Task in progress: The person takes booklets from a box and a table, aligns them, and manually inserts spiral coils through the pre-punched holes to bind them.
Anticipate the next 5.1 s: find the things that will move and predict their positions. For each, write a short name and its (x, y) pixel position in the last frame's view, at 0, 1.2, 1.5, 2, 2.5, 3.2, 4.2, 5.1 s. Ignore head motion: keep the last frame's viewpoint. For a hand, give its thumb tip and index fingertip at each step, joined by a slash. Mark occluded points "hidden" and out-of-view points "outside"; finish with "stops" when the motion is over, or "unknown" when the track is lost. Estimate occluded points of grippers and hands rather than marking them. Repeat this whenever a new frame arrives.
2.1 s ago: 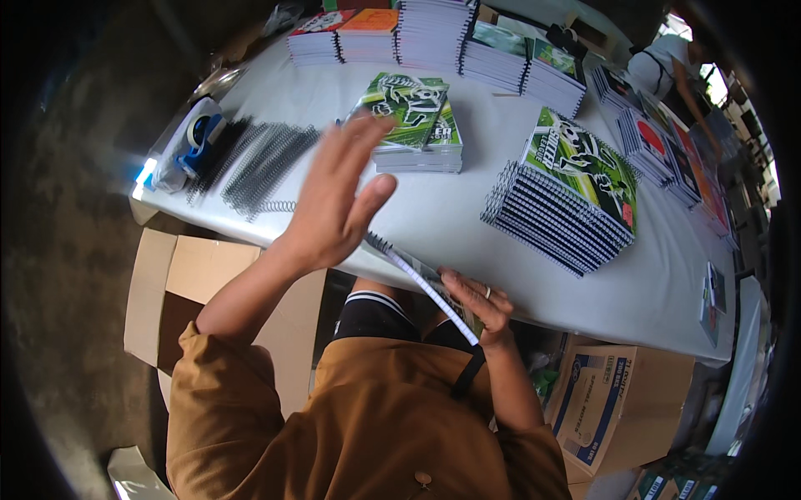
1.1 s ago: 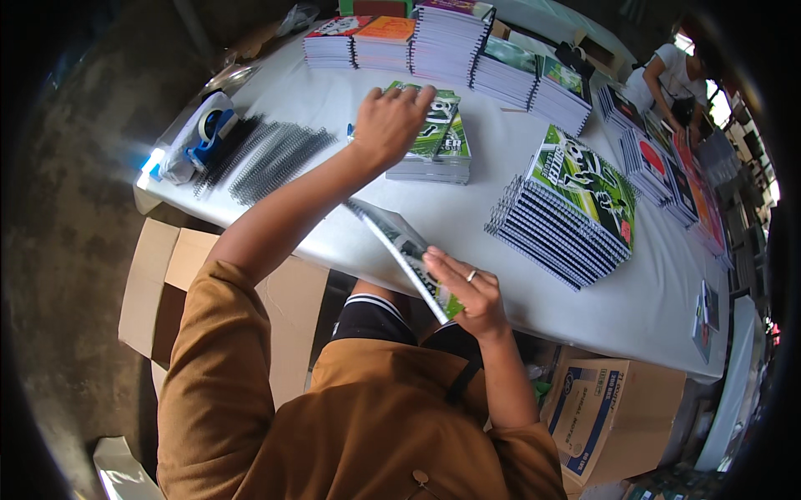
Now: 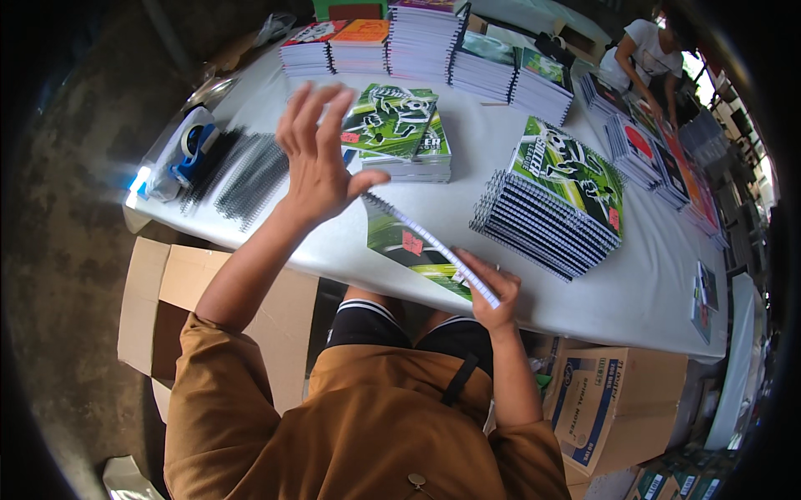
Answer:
green soccer booklet: (419, 250) (416, 283) (429, 299) (401, 252) (435, 295) (581, 176) (571, 174) (571, 174)
green soccer booklet: (389, 121) (389, 121) (389, 121) (389, 121) (389, 121) (389, 121) (407, 254) (424, 243)
black spiral coil: (378, 203) (388, 253) (416, 280) (411, 234) (379, 232) (570, 204) (556, 201) (556, 201)
left hand: (394, 183)/(347, 102) (415, 336)/(412, 283) (419, 354)/(438, 302) (431, 368)/(453, 292) (459, 285)/(477, 266) (512, 152)/(503, 141) (335, 240)/(339, 226) (279, 162)/(272, 167)
right hand: (461, 272)/(460, 251) (421, 303)/(423, 277) (417, 297)/(423, 266) (419, 296)/(432, 256) (437, 285)/(437, 267) (617, 227)/(621, 207) (454, 259)/(460, 232) (465, 258)/(466, 235)

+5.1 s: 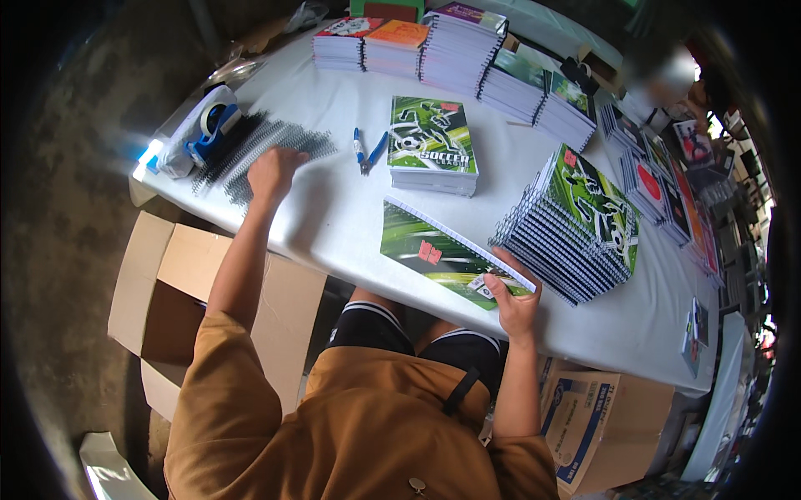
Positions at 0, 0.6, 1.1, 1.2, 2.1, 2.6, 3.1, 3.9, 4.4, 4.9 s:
green soccer booklet: (448, 256) (447, 254) (446, 256) (448, 258) (409, 284) (415, 307) (397, 311) (443, 274) (427, 295) (410, 298)
black spiral coil: (294, 156) (378, 204) (363, 201) (356, 200) (354, 220) (333, 223) (363, 256) (425, 232) (360, 212) (402, 273)
left hand: (304, 153)/(295, 157) (377, 195)/(364, 218) (382, 204)/(374, 207) (383, 209)/(374, 201) (380, 276)/(341, 198) (336, 282)/(292, 204) (385, 329)/(377, 241) (450, 263)/(429, 198) (404, 347)/(407, 269) (419, 339)/(424, 282)
right hand: (486, 275)/(490, 253) (487, 280)/(487, 261) (485, 283)/(481, 266) (483, 284)/(481, 269) (448, 310)/(448, 292) (439, 314)/(439, 294) (436, 315)/(430, 305) (461, 289)/(464, 270) (449, 302)/(443, 285) (430, 310)/(435, 287)

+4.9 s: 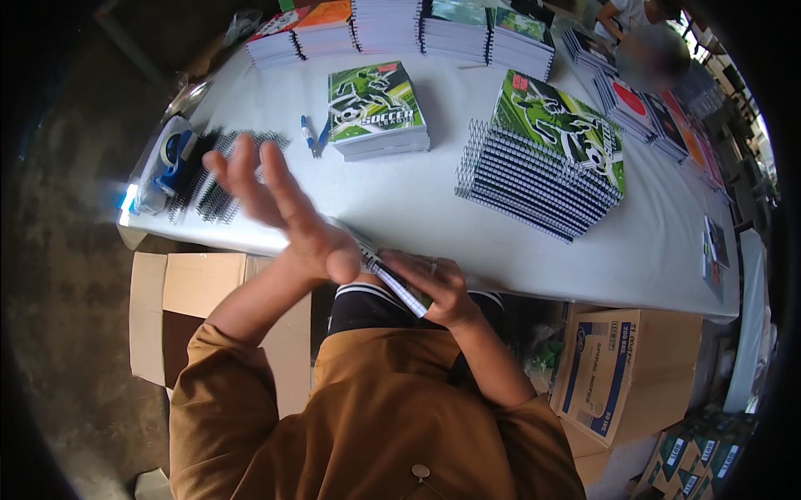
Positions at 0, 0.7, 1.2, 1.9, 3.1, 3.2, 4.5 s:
green soccer booklet: (382, 269) (370, 234) (404, 270) (393, 275) (578, 29) (586, 87) (555, 119)
green soccer booklet: (374, 101) (374, 101) (374, 101) (374, 101) (374, 101) (374, 101) (420, 220)
black spiral coil: (357, 245) (352, 204) (393, 257) (312, 231) (605, 25) (596, 52) hidden
left hand: (396, 308)/(376, 248) (403, 323)/(397, 238) (417, 330)/(412, 258) (420, 270)/(432, 238) (556, 93)/(563, 69) (561, 125)/(573, 106) (341, 220)/(335, 174)
right hand: (398, 276)/(392, 251) (405, 266)/(404, 237) (393, 275)/(392, 239) (407, 266)/(402, 248) (644, 170)/(660, 170) (644, 177)/(646, 168) (446, 244)/(446, 233)

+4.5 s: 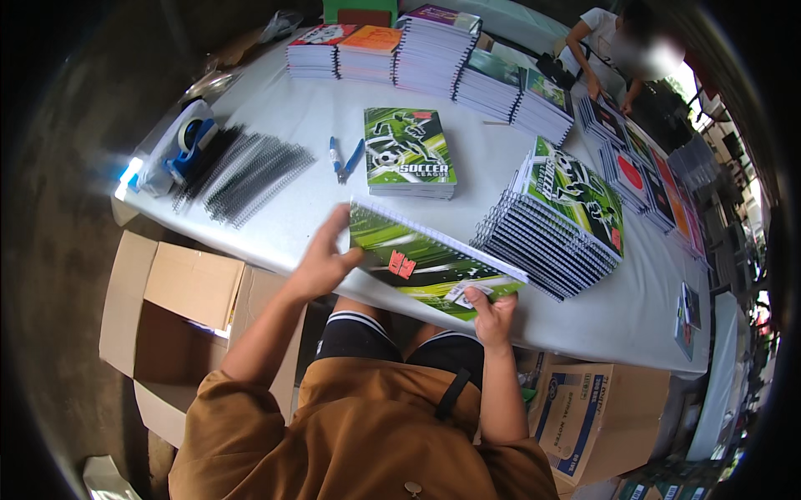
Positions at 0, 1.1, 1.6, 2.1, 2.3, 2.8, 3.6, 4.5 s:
green soccer booklet: (428, 262) (436, 263) (430, 267) (419, 276) (409, 287) (414, 299) (440, 266) (430, 307)
black spiral coil: hidden (364, 212) (356, 215) (332, 177) (342, 225) (342, 231) (404, 208) (343, 225)
left hand: (365, 252)/(367, 207) (363, 208)/(355, 229) (366, 220)/(366, 203) (380, 281)/(376, 214) (371, 268)/(305, 177) (381, 337)/(378, 260) (440, 161)/(400, 176) (392, 298)/(377, 227)
right hand: (460, 292)/(461, 281) (477, 283)/(480, 266) (473, 287)/(472, 274) (460, 297)/(457, 281) (449, 306)/(443, 291) (451, 311)/(447, 293) (476, 287)/(475, 277) (447, 310)/(448, 290)

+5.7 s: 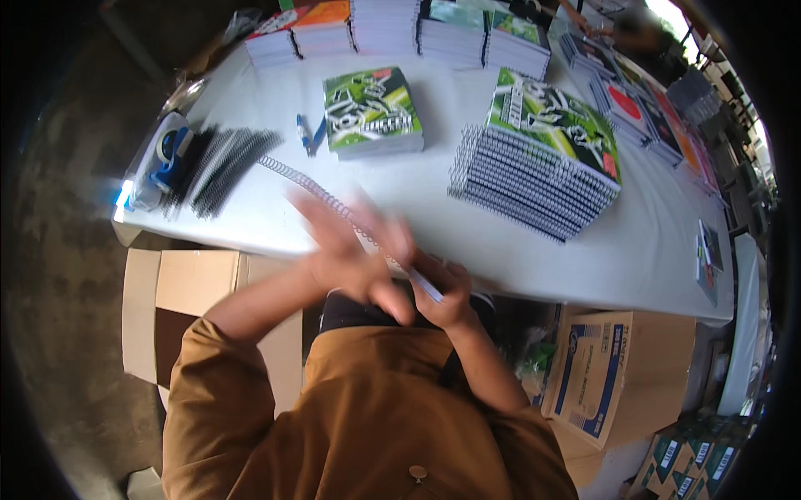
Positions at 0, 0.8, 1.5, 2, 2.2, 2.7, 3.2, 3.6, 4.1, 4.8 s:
green soccer booklet: (398, 265) (349, 218) (567, 121) (567, 129) (557, 124) stops
green soccer booklet: (370, 107) (370, 107) (370, 107) (370, 107) (367, 101) (406, 215) (419, 233) (413, 221) (415, 207) (412, 212)
black spiral coil: (328, 200) (348, 199) (557, 154) (547, 156) (539, 151) stops
black spiral coil: hidden hidden hidden hidden hidden hidden hidden (243, 155) (321, 171) (310, 168)
left hand: (410, 306)/(416, 243) (438, 269)/(456, 253) (507, 120)/(501, 106) (492, 105)/(473, 95) (364, 139)/(365, 105) (338, 214)/(336, 171) (335, 227)/(345, 205) (252, 156)/(245, 155) (313, 174)/(317, 183) (320, 173)/(316, 167)
right hand: (401, 271)/(401, 242) (414, 265)/(414, 251) (631, 184)/(620, 162) (621, 191)/(633, 180) (607, 225)/(649, 219) (444, 238)/(446, 223) (448, 250)/(448, 226) (448, 233)/(445, 213) (454, 223)/(454, 206) (455, 235)/(451, 213)

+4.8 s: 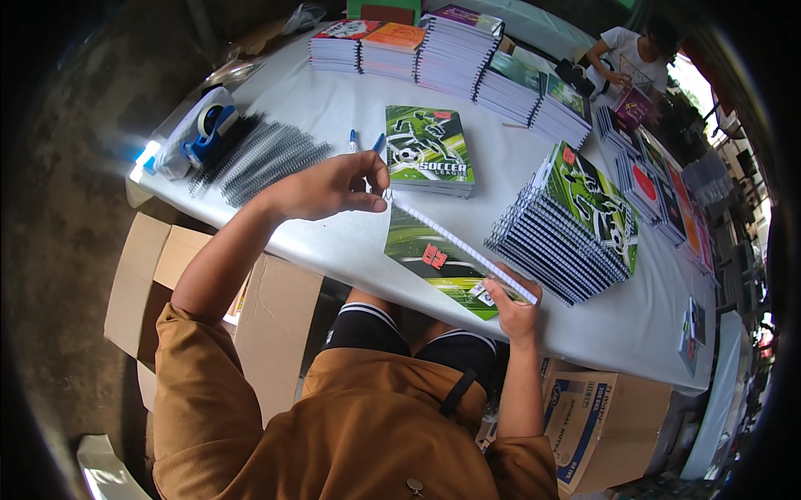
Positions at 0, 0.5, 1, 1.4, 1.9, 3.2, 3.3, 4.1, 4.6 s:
green soccer booklet: (448, 254) (452, 253) (450, 259) (440, 264) (435, 288) (453, 318) (441, 262) (442, 252) (630, 240)
black spiral coil: (380, 194) (390, 192) (386, 197) (385, 200) (359, 210) (363, 199) (413, 228) (433, 236) (633, 197)
left hand: (391, 202)/(384, 194) (396, 192)/(384, 219) (387, 216)/(396, 191) (410, 242)/(408, 178) (386, 311)/(384, 217) (432, 359)/(459, 317) (427, 387)/(466, 342) (488, 315)/(507, 303) (555, 226)/(536, 165)
right hand: (487, 284)/(488, 264) (488, 280)/(491, 263) (485, 284)/(484, 269) (478, 290)/(474, 273) (454, 312)/(454, 292) (442, 309)/(452, 285) (445, 310)/(456, 285) (461, 302)/(462, 288) (599, 280)/(600, 256)

